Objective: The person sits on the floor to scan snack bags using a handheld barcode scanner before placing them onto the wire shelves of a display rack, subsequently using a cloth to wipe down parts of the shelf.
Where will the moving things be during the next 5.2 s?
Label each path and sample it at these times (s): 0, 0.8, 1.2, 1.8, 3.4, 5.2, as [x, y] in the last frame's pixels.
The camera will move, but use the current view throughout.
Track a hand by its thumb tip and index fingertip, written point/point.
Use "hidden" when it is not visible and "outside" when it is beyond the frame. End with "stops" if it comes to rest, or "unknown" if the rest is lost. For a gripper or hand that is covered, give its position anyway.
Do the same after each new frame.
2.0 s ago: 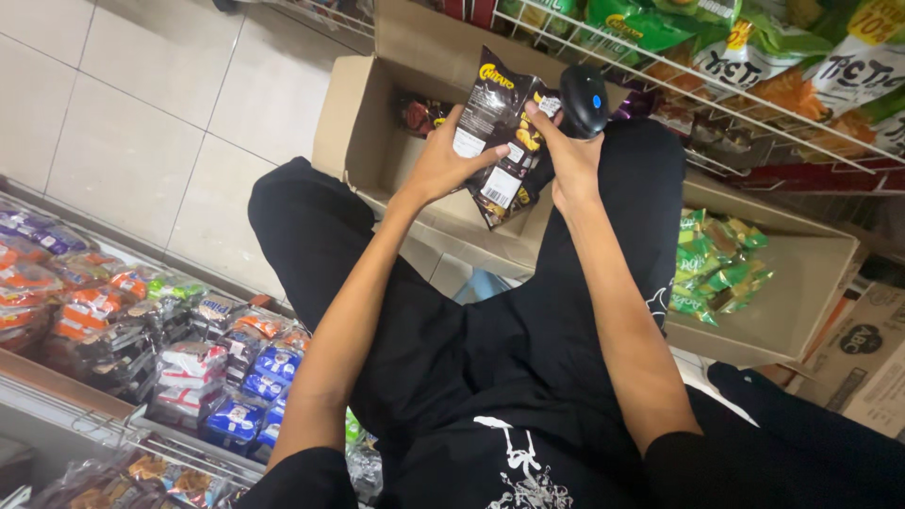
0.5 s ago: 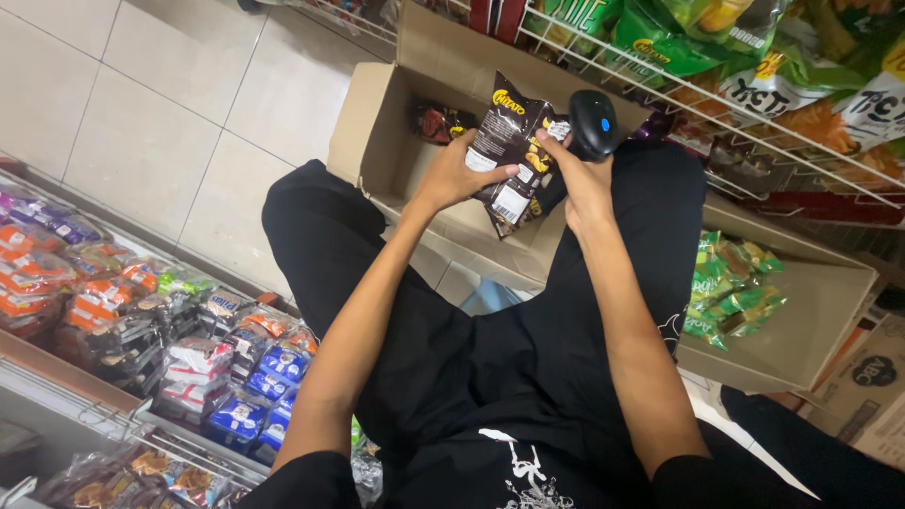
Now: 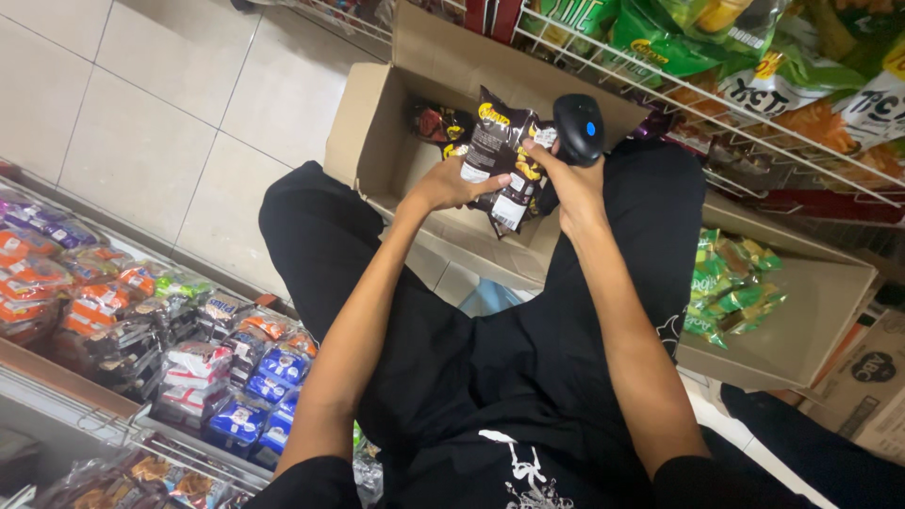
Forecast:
black handheld barcode scanner: [577, 130] [596, 135] [574, 138] [569, 233] hidden hidden
dark brown Chitato chip bag: [506, 158] [509, 122] [481, 124] [463, 166] hidden hidden
left hand: [507, 182]/[491, 170] [469, 148]/[446, 107] [438, 138]/[408, 107] [492, 229]/[459, 157] unknown
right hand: [526, 146]/[553, 150] [562, 115]/[561, 110] [538, 112]/[530, 103] [504, 245]/[509, 221] unknown

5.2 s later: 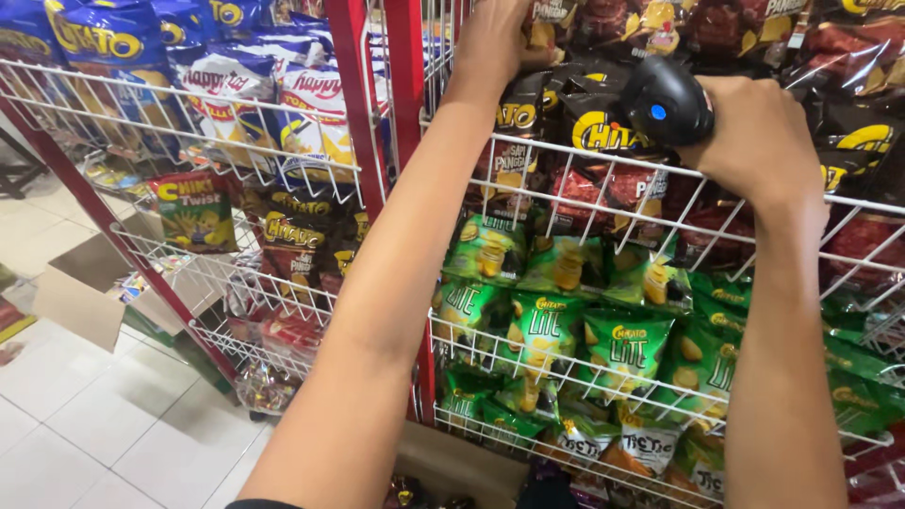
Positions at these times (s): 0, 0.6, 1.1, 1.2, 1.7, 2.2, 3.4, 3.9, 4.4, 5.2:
black handheld barcode scanner: [667, 103] [708, 154] outside outside outside outside [485, 476] [459, 482] [456, 499] [428, 499]
dark brown Chitato chip bag: [549, 25] [525, 19] hidden hidden hidden hidden hidden hidden hidden hidden
dark brown Chitato chip bag: hidden hidden outside outside outside outside [439, 498] [402, 496] outside [375, 466]
left hand: [552, 48]/outside [560, 143]/[557, 100] outside outside outside outside/[424, 501] outside/[412, 478] [396, 500]/[377, 479] [383, 496]/[369, 491] [379, 461]/[375, 456]
right hand: [680, 139]/[676, 98] [661, 159]/[691, 156] outside outside outside outside [452, 487]/[475, 478] [431, 484]/[437, 478] [436, 498]/[457, 485] outside

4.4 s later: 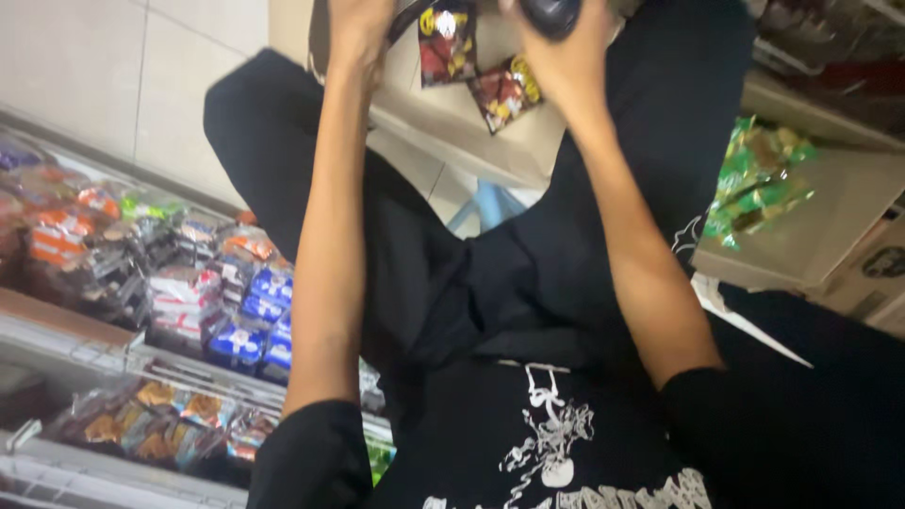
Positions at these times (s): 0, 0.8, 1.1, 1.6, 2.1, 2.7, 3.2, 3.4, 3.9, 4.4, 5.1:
black handheld barcode scanner: [550, 14] [501, 11] outside outside [480, 9] [538, 0] outside [529, 21] [593, 32] outside [659, 121]
dark brown Chitato chip bag: [400, 14] outside outside outside outside outside outside outside [520, 0] [527, 6] [583, 109]
left hand: outside outside outside outside outside [482, 54]/outside [519, 28]/outside outside [524, 3]/outside [519, 14]/[527, 10] [573, 117]/[565, 77]
right hand: [516, 10]/outside [471, 34]/[480, 27] outside/[525, 3] outside [457, 41]/[462, 37] [486, 39]/[501, 26] [517, 33]/[551, 15] [487, 52]/[501, 43] [546, 32]/[556, 39] [554, 19]/[555, 25] [596, 135]/[618, 99]

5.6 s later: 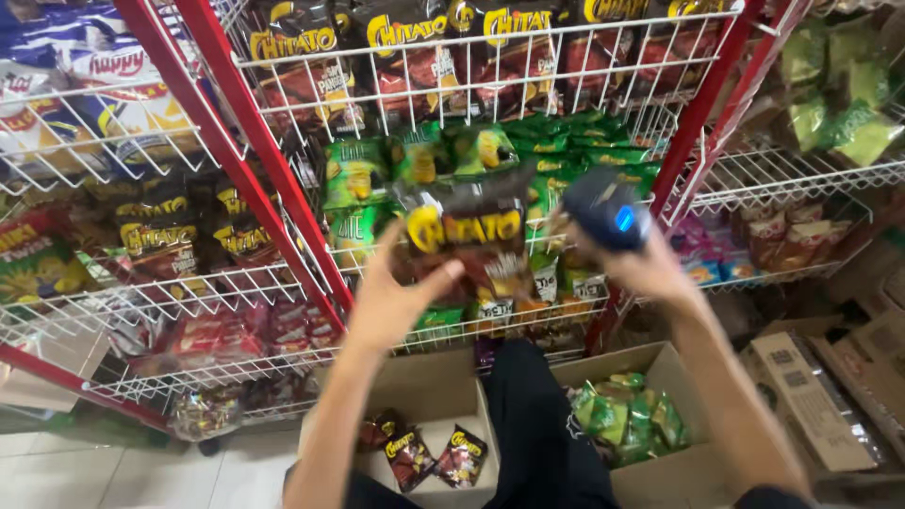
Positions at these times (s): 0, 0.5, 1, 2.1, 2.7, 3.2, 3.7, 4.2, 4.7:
black handheld barcode scanner: [605, 211] outside outside outside [632, 45] [472, 403] [472, 431] [490, 456] [503, 475]
dark brown Chitato chip bag: [470, 243] outside outside hidden outside hidden hidden hidden hidden
dark brown Chitato chip bag: [461, 457] [461, 457] [461, 457] [461, 457] [461, 457] [461, 457] [461, 457] [452, 430] [461, 434]
left hand: [455, 273]/[418, 224] outside outside unknown
right hand: [571, 241]/[567, 218] [559, 34]/outside [517, 29]/[518, 10] [520, 27]/[525, 9] [572, 48]/[583, 32] [459, 417]/[462, 420] [462, 444]/[461, 449] [479, 469]/[479, 472] [491, 489]/[489, 492]

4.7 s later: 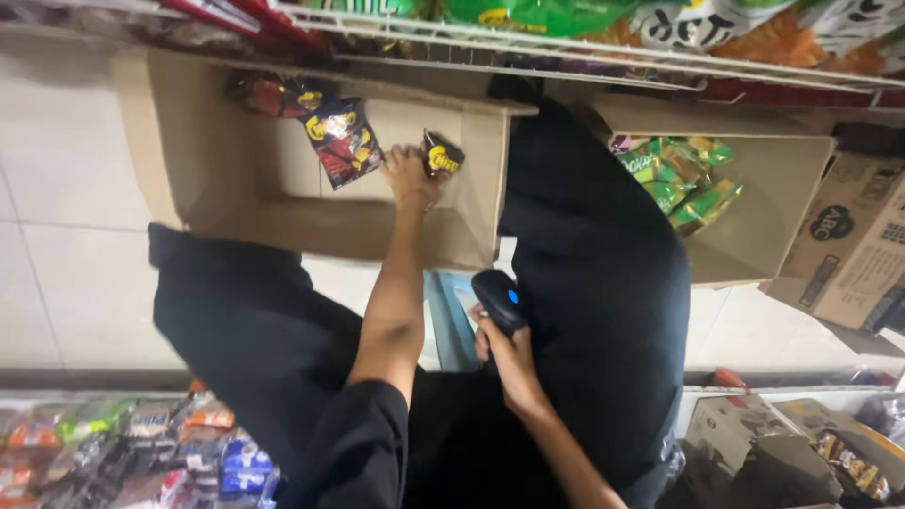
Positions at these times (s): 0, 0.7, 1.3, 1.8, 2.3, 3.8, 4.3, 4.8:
black handheld barcode scanner: [499, 303] [508, 317] [572, 403] [481, 288] [530, 228] [501, 321] [485, 356] [702, 403]
dark brown Chitato chip bag: [436, 160] [430, 340] outside outside [454, 462] [399, 469] [310, 392] outside
left hand: [441, 175]/[416, 155] [388, 224]/[376, 180] [431, 385]/[423, 335] [385, 349]/[369, 312] [425, 329]/[387, 273] [327, 311]/[353, 257] [346, 306]/[307, 269] [540, 458]/[494, 364]
right hand: [478, 318]/[472, 317] [486, 326]/[477, 328] [515, 422]/[520, 409] [465, 313]/[473, 298] [493, 249]/[496, 245] [430, 358]/[455, 320] [460, 385]/[467, 382] [622, 427]/[643, 395]

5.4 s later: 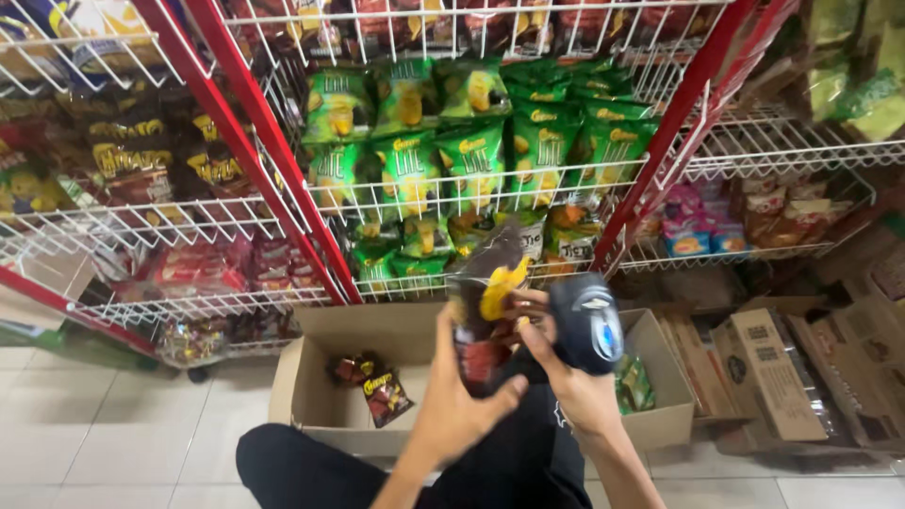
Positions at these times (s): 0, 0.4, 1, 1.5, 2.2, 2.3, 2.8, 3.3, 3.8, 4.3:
black handheld barcode scanner: [585, 324] [683, 129] outside outside outside outside [521, 274] [445, 413] [464, 431] [451, 456]
dark brown Chitato chip bag: [491, 304] [510, 151] outside outside outside outside hidden hidden hidden hidden
open cardboard box of brown chip bags: [389, 382] [389, 382] [389, 382] [389, 382] [389, 382] [389, 382] [389, 382] [389, 382] [369, 401] [372, 417]
left hand: [520, 383]/[470, 302] [486, 178]/[489, 157] outside outside outside outside [496, 273]/[497, 249] [397, 476]/[388, 450] [417, 484]/[411, 448] [402, 487]/[393, 472]
right hand: [523, 335]/[533, 304] [606, 171]/[632, 109] outside outside outside outside [506, 285]/[508, 278] [431, 434]/[439, 439] [445, 450]/[451, 452] [438, 483]/[445, 484]

